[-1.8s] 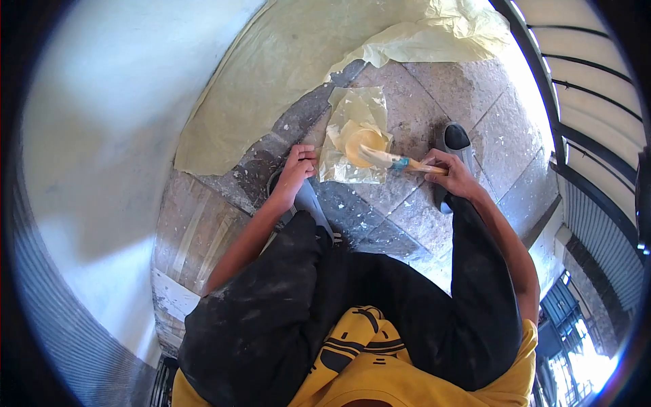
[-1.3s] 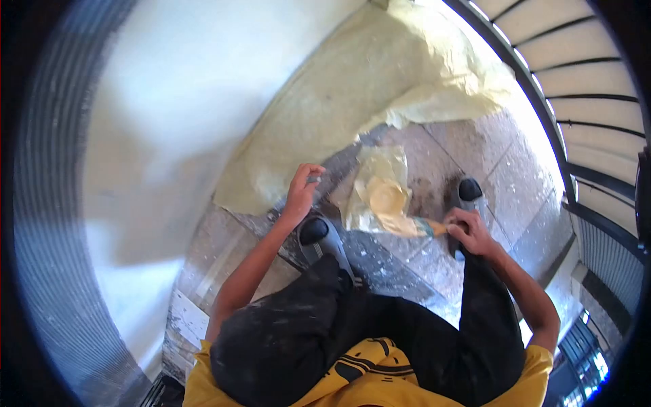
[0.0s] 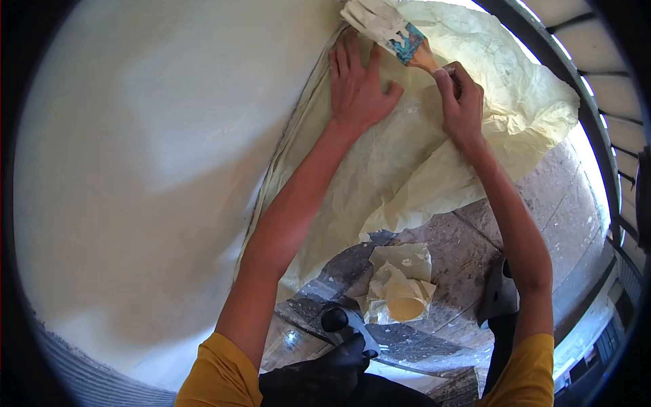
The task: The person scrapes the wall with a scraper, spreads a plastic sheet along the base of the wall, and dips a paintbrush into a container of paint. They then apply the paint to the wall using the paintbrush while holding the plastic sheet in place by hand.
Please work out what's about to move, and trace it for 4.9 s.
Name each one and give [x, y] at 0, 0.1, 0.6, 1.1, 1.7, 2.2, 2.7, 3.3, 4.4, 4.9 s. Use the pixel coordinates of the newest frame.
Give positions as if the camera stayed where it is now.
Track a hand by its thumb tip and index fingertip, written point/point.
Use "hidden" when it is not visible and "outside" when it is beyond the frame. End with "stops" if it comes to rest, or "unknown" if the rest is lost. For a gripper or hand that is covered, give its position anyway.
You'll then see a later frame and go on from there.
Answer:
paintbrush with wooden handle: [406, 43] [410, 49] [386, 40] [384, 39] [359, 33] [367, 37] [360, 35] [350, 53] [364, 29] outside
long yellow plastic sheet: [402, 148] [403, 150] [400, 153] [398, 154] [399, 150] [395, 150] [392, 148] [390, 152] [390, 135] [388, 133]
left hand: [395, 83]/[375, 48] [396, 81]/[375, 45] [400, 86]/[379, 51] [403, 81]/[372, 46] [382, 100]/[362, 68] [378, 101]/[359, 66] [371, 119]/[352, 81] [368, 137]/[351, 103] [368, 107]/[354, 65] [368, 107]/[351, 66]
right hand: [436, 70]/[440, 78] [439, 76]/[444, 82] [421, 65]/[434, 71] [417, 62]/[432, 67] [390, 43]/[412, 52] [401, 46]/[423, 56] [398, 57]/[417, 65] [379, 63]/[396, 69] [399, 29]/[417, 28] outside/[414, 5]

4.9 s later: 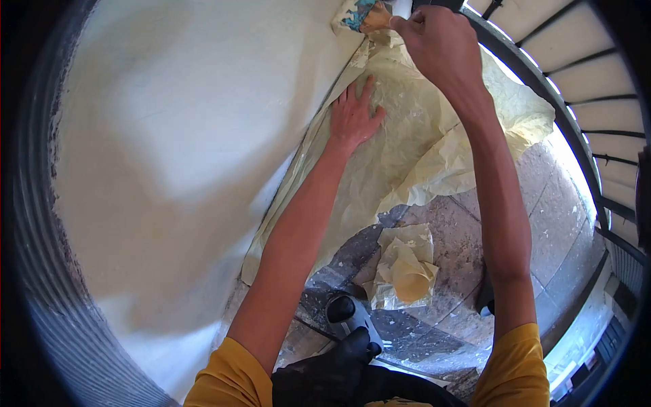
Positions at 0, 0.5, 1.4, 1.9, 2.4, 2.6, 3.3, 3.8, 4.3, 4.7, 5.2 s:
paintbrush with wooden handle: [360, 14] [387, 71] [362, 72] [348, 55] [386, 69] [371, 68] [355, 23] [339, 81] [348, 97] [393, 103] [378, 99]
long yellow plastic sheet: [395, 132] [393, 135] [394, 143] [391, 139] [384, 139] [383, 138] [381, 137] [380, 147] stops
left hand: [381, 108]/[370, 76] [373, 125]/[362, 98] [375, 134]/[364, 107] [372, 133]/[359, 104] [361, 165]/[350, 135] [358, 164]/[348, 136] [357, 164]/[348, 135] [358, 164]/[349, 136] [358, 164]/[350, 136] [358, 164]/[347, 135] [357, 142]/[345, 111]
right hand: [397, 24]/[420, 32] [418, 78]/[438, 86] [386, 70]/[396, 68] [381, 65]/[401, 77] [417, 80]/[431, 88] [394, 73]/[412, 73] [415, 49]/[421, 51] [370, 97]/[385, 105] [371, 104]/[386, 107] [427, 122]/[439, 129] [417, 112]/[430, 114]

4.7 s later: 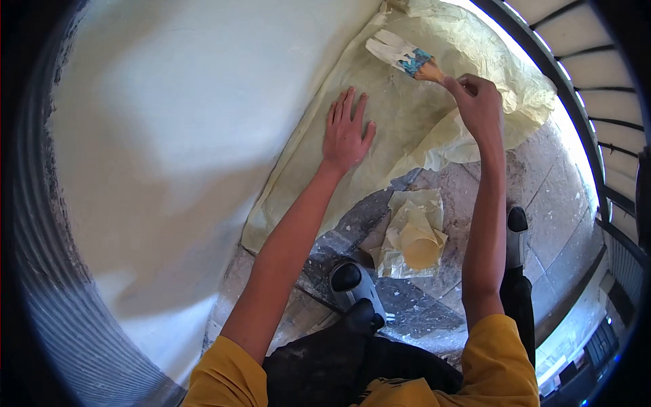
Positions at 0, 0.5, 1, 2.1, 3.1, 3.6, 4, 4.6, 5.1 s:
paintbrush with wooden handle: [413, 62] [401, 55] [401, 64] [412, 19] hidden outside hidden [458, 147] [378, 77]
long yellow plastic sheet: [390, 114] [392, 117] [394, 120] [398, 132] [379, 113] [379, 113] [379, 113] [379, 113] [376, 135]
left hand: [372, 123]/[363, 94] [373, 101]/[363, 69] [378, 98]/[367, 69] [403, 71]/[389, 40] [305, 200]/[301, 180] [306, 204]/[308, 181] [325, 194]/[313, 173] [320, 192]/[316, 168] [359, 131]/[342, 103]
right hand: [446, 82]/[456, 91] [439, 69]/[450, 74] [428, 85]/[437, 94] [414, 41]/[409, 44] unknown

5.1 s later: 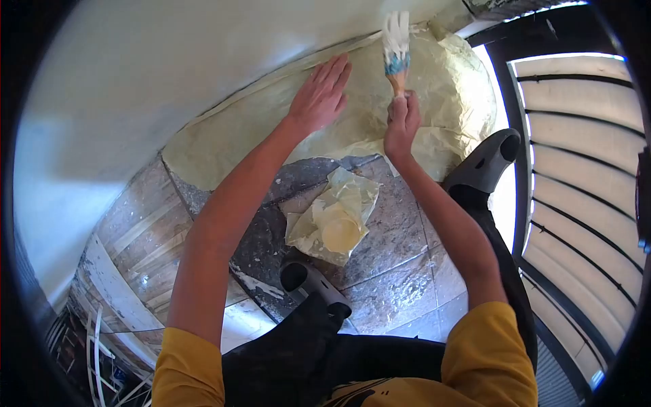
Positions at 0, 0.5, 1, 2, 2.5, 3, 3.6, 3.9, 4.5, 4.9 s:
paintbrush with wooden handle: [397, 63] [389, 62] [388, 62] [390, 68] [340, 44] [336, 76] [346, 45] [397, 69] [449, 53] [450, 54]
long yellow plastic sheet: [341, 117] [345, 118] [347, 113] [344, 107] [337, 109] [329, 110] [331, 107] [333, 106] [349, 109] [345, 118]
left hand: [345, 96]/[349, 65] [362, 86]/[358, 59] [356, 83]/[349, 57] [340, 87]/[330, 60] [318, 96]/[308, 70] [278, 112]/[268, 87] unknown
right hand: [397, 95]/[393, 103] [402, 89]/[402, 95] [405, 81]/[409, 92] [409, 92]/[415, 103] [362, 64]/[370, 77] [358, 95]/[368, 106] [370, 81]/[371, 97] [408, 101]/[407, 108] [452, 81]/[453, 85] [453, 82]/[453, 86]

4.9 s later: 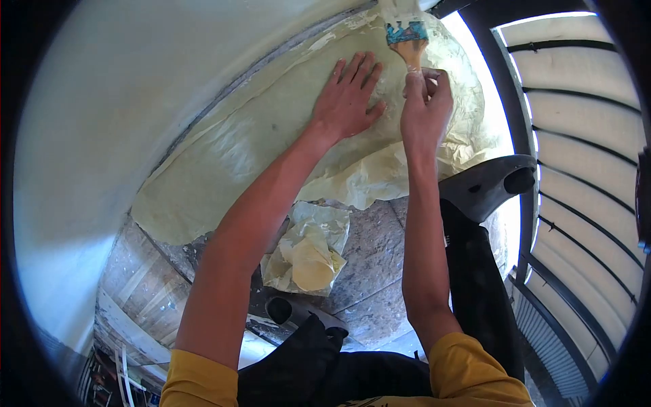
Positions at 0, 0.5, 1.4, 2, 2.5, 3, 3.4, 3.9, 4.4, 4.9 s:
paintbrush with wooden handle: [406, 34] [382, 22] [378, 25] [345, 21] [310, 39] [272, 64] [232, 95] [164, 171] [208, 214] [278, 192]
long yellow plastic sheet: [310, 127] [308, 126] [311, 136] [306, 138] [300, 135] [294, 135] [292, 136] [282, 138] [289, 125] [289, 125]
left hand: [382, 102]/[379, 64] [369, 90]/[362, 53] [377, 100]/[369, 57] [374, 110]/[364, 72] [355, 153]/[347, 112] [333, 168]/[329, 131] [317, 173]/[316, 138] [296, 194]/[274, 150] [226, 275]/[204, 245] [160, 235]/[140, 225]
right hand: [416, 73]/[419, 77] [395, 55]/[397, 63] [387, 55]/[396, 55] [362, 44]/[369, 45] [327, 61]/[337, 60] [292, 89]/[301, 84] [252, 119]/[263, 113] [186, 185]/[193, 180] [246, 231]/[231, 226] [325, 223]/[300, 203]

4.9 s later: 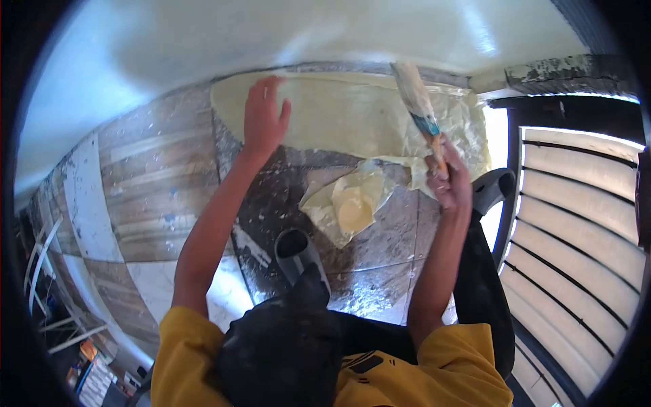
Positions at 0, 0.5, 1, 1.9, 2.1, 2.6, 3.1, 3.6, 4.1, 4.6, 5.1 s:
paintbrush with wooden handle: [426, 124] [387, 125] [371, 222] [379, 224] [377, 224] [367, 219] [352, 191] [331, 187] [355, 187] [368, 197] [366, 195]
small cup of paint: [354, 212] [354, 212] [354, 213] [363, 217] [362, 218] [354, 213] [336, 176] [331, 177] stops
small square of yellow plastic: [346, 203] [346, 203] [349, 201] [360, 209] [359, 213] [359, 211] [335, 180] stops
left hand: [285, 101]/[283, 80] [299, 132]/[300, 118] [344, 230]/[348, 191] [339, 225]/[337, 190] [317, 209]/[306, 188] [324, 203]/[324, 192] [297, 179]/[291, 167] [308, 179]/[310, 175] [311, 176]/[310, 175] [300, 176]/[305, 174] [278, 149]/[279, 141]
right hand: [444, 148]/[431, 136] [412, 140]/[418, 127] [397, 241]/[390, 222] [405, 232]/[404, 223] [401, 235]/[399, 223] [386, 226]/[371, 212] [369, 203]/[370, 187] [347, 202]/[346, 187] [387, 206]/[393, 197] [398, 214]/[391, 214] [381, 226]/[383, 215]

